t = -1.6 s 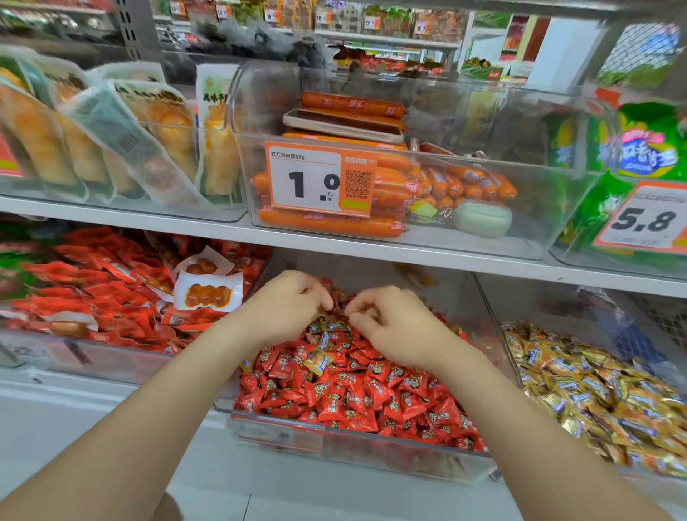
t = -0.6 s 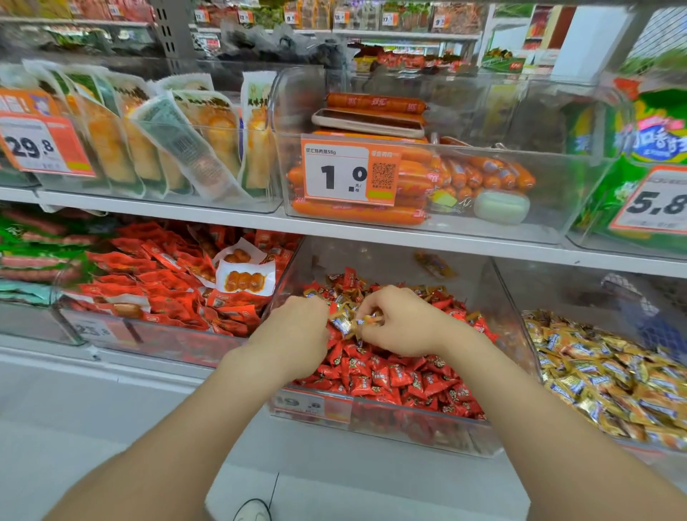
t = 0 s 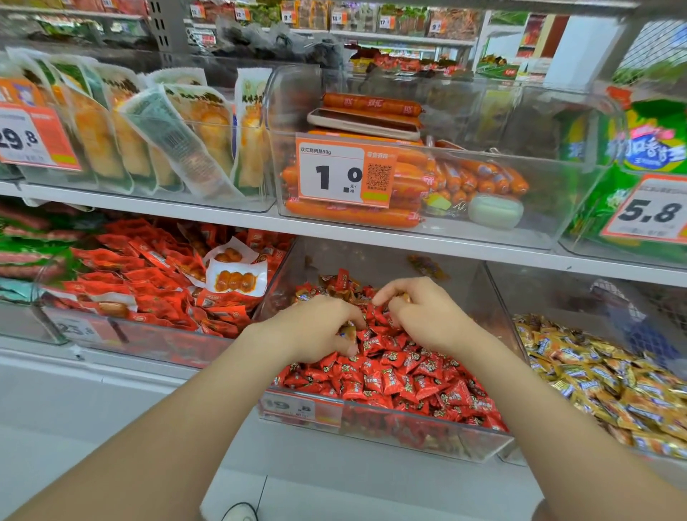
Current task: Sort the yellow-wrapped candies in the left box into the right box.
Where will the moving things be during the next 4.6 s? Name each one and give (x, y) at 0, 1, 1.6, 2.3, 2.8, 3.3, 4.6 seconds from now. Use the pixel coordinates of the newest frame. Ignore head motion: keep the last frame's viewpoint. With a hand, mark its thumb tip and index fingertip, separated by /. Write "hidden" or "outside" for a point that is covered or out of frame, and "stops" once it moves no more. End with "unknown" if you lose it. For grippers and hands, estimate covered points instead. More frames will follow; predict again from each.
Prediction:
small bunch of yellow-wrapped candies: (348, 332) (331, 312) (353, 308) (449, 309) (616, 328) hidden hidden
small bunch of yellow-wrapped candies: (406, 299) hidden (383, 311) (548, 318) hidden hidden hidden
left hand: (357, 349)/(365, 324) (341, 320)/(330, 323) (348, 310)/(338, 314) (448, 311)/(433, 329) (622, 345)/(594, 343) (430, 322)/(416, 310) (383, 249)/(378, 239)
right hand: (394, 297)/(376, 305) (337, 320)/(359, 319) (381, 295)/(385, 309) (565, 302)/(542, 302) (668, 352)/(642, 338) (530, 323)/(505, 316) (377, 324)/(383, 277)

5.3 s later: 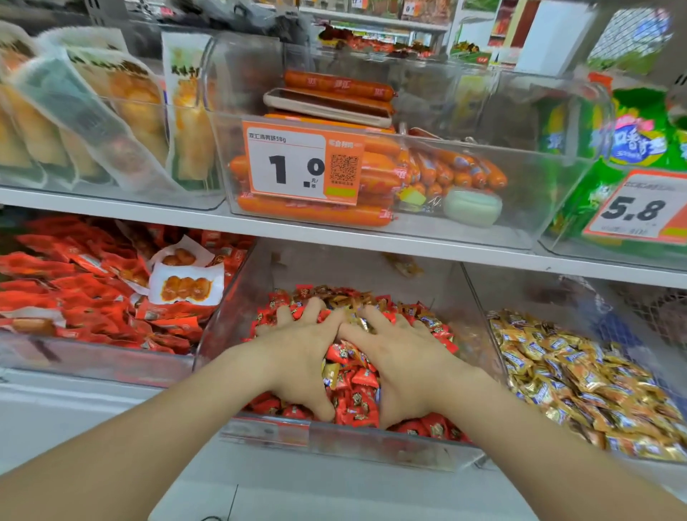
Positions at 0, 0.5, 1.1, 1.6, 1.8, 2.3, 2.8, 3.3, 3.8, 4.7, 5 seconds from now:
handful of red and yellow candies: (347, 371) (355, 353) hidden hidden hidden hidden hidden hidden hidden hidden hidden
handful of yellow-wrapped candies: hidden hidden hidden (328, 340) (316, 339) (317, 331) (319, 323) (315, 323) (312, 324) (312, 309) (320, 305)
handful of yellow-wrapped candies: hidden hidden hidden hidden hidden hidden (394, 342) (374, 328) (356, 316) (376, 336) (389, 309)
left hand: (324, 423)/(342, 326) (335, 391)/(348, 296) (349, 360)/(351, 338) (337, 358)/(354, 327) (311, 346)/(340, 343) (318, 381)/(315, 358) (317, 302)/(303, 322) (311, 363)/(312, 321) (302, 330)/(299, 328) (308, 301)/(304, 304) (319, 303)/(317, 295)
right hand: (369, 428)/(334, 328) (372, 399)/(353, 297) (406, 366)/(403, 335) (430, 329)/(395, 335) (391, 390)/(381, 391) (391, 390)/(363, 386) (395, 342)/(412, 362) (320, 356)/(327, 342) (354, 321)/(359, 320) (340, 345)/(375, 356) (366, 315)/(359, 295)

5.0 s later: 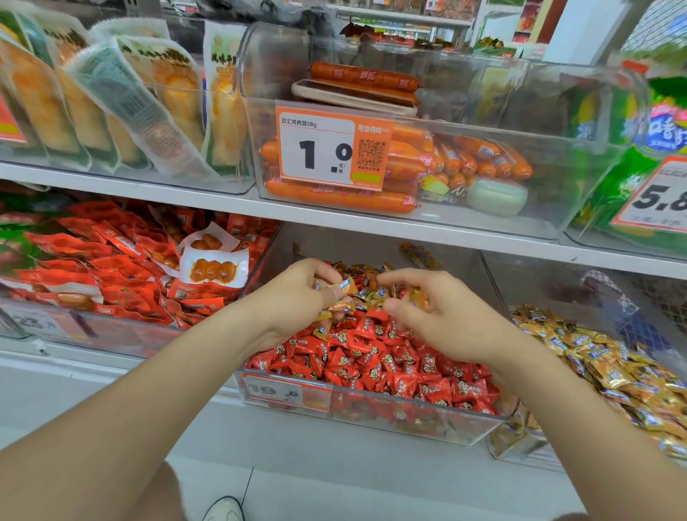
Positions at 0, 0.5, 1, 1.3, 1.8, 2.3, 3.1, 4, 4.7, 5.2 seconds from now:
handful of yellow-wrapped candies: (340, 292) (339, 300) (337, 308) (350, 298) (362, 302) (362, 302) hidden hidden hidden hidden
handful of yellow-wrapped candies: (409, 297) (404, 287) (394, 284) (377, 295) (386, 291) (439, 305) (643, 365) hidden hidden hidden
handful of red and yellow candies: hidden hidden hidden hidden hidden hidden hidden hidden (358, 276) (376, 335)
left hand: (339, 290)/(338, 283) (337, 274)/(313, 301) (338, 309)/(322, 310) (338, 295)/(350, 287) (363, 311)/(352, 299) (368, 290)/(363, 286) (592, 360)/(583, 327) (346, 265)/(324, 262) (363, 239)/(357, 247) (378, 354)/(370, 306)
right hand: (386, 301)/(379, 282) (382, 284)/(392, 288) (385, 277)/(384, 280) (372, 307)/(362, 276) (373, 299)/(373, 287) (425, 271)/(420, 279) (671, 397)/(632, 318) (374, 291)/(382, 256) (350, 308)/(351, 273) (400, 374)/(367, 283)

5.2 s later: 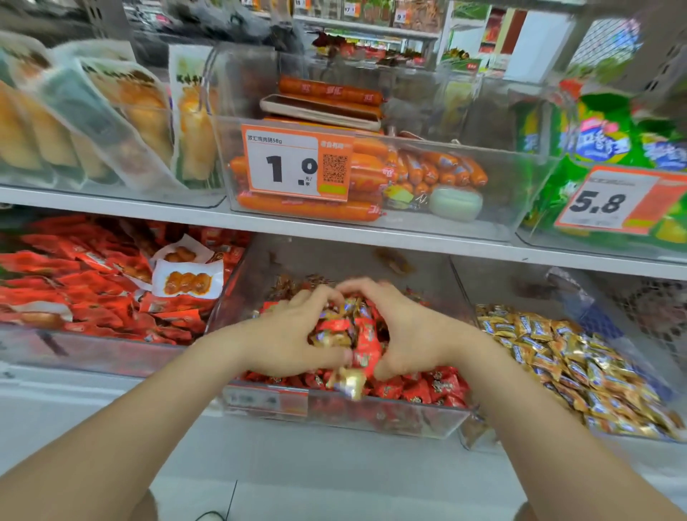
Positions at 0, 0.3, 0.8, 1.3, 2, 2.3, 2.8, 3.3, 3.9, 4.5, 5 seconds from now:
handful of red and yellow candies: (350, 338) (357, 356) (356, 339) hidden hidden hidden hidden hidden hidden hidden hidden
handful of yellow-wrapped candies: hidden hidden hidden hidden (322, 316) (318, 322) (311, 331) (337, 320) (345, 348) (339, 324) (343, 355)
handful of yellow-wrapped candies: hidden hidden hidden hidden (361, 309) (356, 329) (377, 313) (388, 317) (410, 329) (400, 329) (413, 290)
left hand: (352, 356)/(344, 310) (344, 390)/(343, 337) (337, 356)/(342, 312) (341, 374)/(337, 335) (318, 306)/(331, 310) (314, 295)/(296, 317) (338, 366)/(326, 352) (333, 331)/(342, 334) (351, 370)/(341, 357) (338, 333)/(335, 330) (361, 383)/(356, 364)
right hand: (374, 375)/(340, 288) (381, 405)/(343, 319) (389, 374)/(361, 298) (352, 385)/(344, 380) (388, 312)/(353, 310) (343, 345)/(348, 321) (375, 306)/(366, 296) (380, 307)/(373, 303) (385, 295)/(377, 306) (382, 346)/(388, 319) (396, 282)/(419, 311)

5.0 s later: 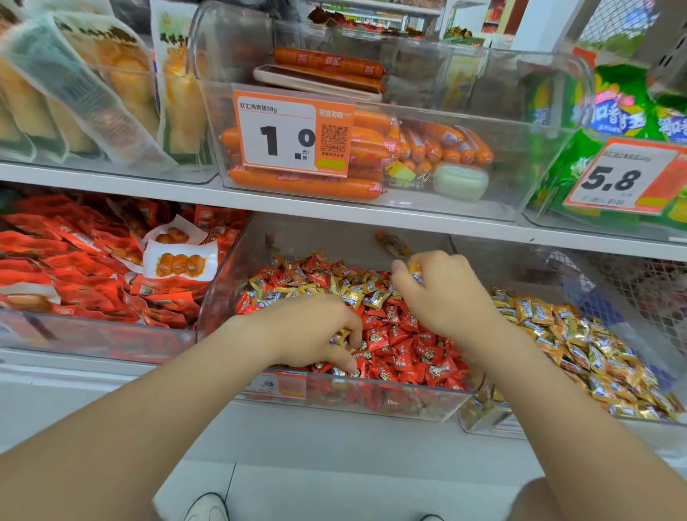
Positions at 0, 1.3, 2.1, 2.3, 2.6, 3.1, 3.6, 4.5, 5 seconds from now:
handful of yellow-wrapped candies: (341, 338) (316, 303) (328, 278) (370, 288) (506, 306) hidden hidden hidden hidden
handful of yellow-wrapped candies: (414, 273) (343, 287) (423, 278) (480, 285) (545, 320) hidden hidden hidden hidden
handful of yellow-wrapped candies: hidden hidden hidden hidden hidden hidden hidden (318, 277) (292, 290)
handful of yellow-wrapped candies: hidden hidden hidden hidden hidden hidden hidden (368, 329) (355, 325)
left hand: (360, 367)/(355, 348) (327, 314)/(316, 304) (342, 256)/(345, 269) (387, 269)/(383, 295) (534, 305)/(514, 325) (585, 344)/(566, 314) (339, 336)/(327, 295) (312, 272)/(324, 272) (300, 266)/(314, 269)
right hand: (397, 265)/(419, 294) (330, 293)/(338, 281) (411, 260)/(399, 268) (477, 264)/(467, 273) (535, 329)/(531, 299) (630, 321)/(607, 308) (402, 313)/(376, 312) (357, 340)/(347, 355) (347, 336)/(367, 329)

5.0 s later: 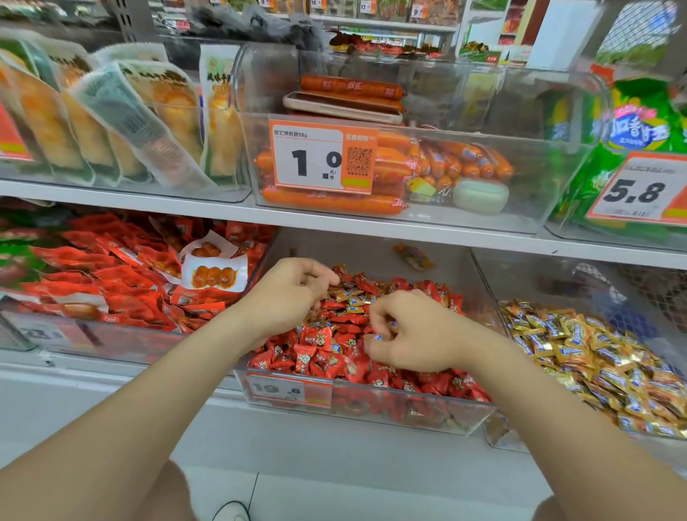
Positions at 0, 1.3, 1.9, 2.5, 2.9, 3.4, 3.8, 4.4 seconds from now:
handful of yellow-wrapped candies: (317, 301) (337, 304) (329, 295) (320, 285) (313, 324) (327, 306) (338, 292) (352, 273)
handful of yellow-wrapped candies: (378, 335) hidden (356, 294) (364, 285) (386, 290) (384, 305) (384, 314) (405, 279)
left hand: (324, 278)/(337, 281) (330, 324)/(330, 320) (343, 290)/(342, 278) (348, 294)/(320, 294) (330, 348)/(321, 333) (363, 278)/(328, 302) (343, 303)/(372, 285) (356, 271)/(353, 270)
right hand: (370, 347)/(390, 340) (386, 277)/(377, 284) (349, 303)/(350, 288) (356, 286)/(357, 286) (390, 268)/(390, 282) (387, 314)/(391, 306) (384, 330)/(374, 289) (392, 285)/(396, 279)

